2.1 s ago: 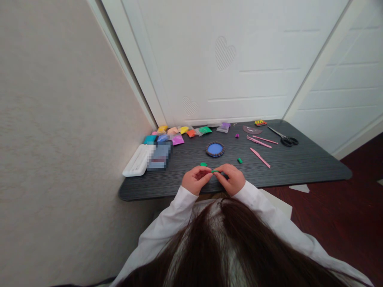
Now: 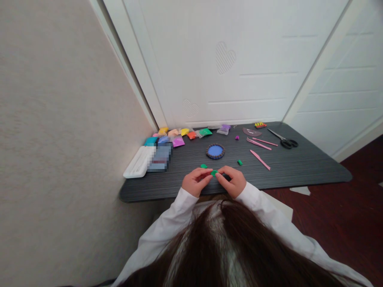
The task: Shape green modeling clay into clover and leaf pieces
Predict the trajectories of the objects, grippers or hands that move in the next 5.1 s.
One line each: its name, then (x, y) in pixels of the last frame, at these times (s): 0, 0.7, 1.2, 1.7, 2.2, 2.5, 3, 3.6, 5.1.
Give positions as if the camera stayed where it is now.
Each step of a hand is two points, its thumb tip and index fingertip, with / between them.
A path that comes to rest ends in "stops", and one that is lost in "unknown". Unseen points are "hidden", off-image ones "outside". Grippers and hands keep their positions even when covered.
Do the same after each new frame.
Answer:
right hand: (218, 175)/(217, 177) (219, 178)/(215, 168) (218, 177)/(215, 169) stops

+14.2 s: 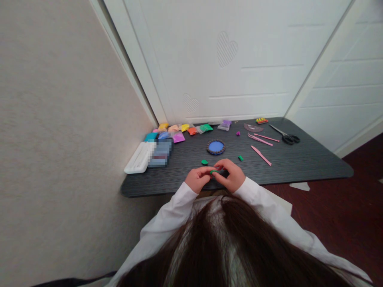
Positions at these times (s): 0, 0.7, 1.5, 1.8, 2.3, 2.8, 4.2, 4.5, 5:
left hand: (210, 177)/(218, 171) (210, 177)/(218, 173) (211, 178)/(218, 175) (212, 178)/(218, 173) (211, 173)/(210, 163) (212, 170)/(211, 170) stops

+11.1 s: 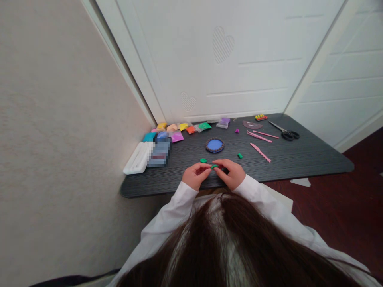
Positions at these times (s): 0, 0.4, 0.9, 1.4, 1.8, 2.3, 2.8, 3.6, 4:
small green clay piece: (214, 167) (214, 167) (212, 165) (212, 165) (213, 164) (211, 165) (213, 164) (213, 154) (214, 155)
left hand: (212, 171)/(212, 168) (213, 171)/(212, 168) (210, 167)/(209, 163) (210, 168)/(209, 165) (210, 168)/(209, 164) (209, 168)/(209, 164) (210, 166)/(211, 163) (212, 157)/(212, 154) (212, 158)/(213, 155)

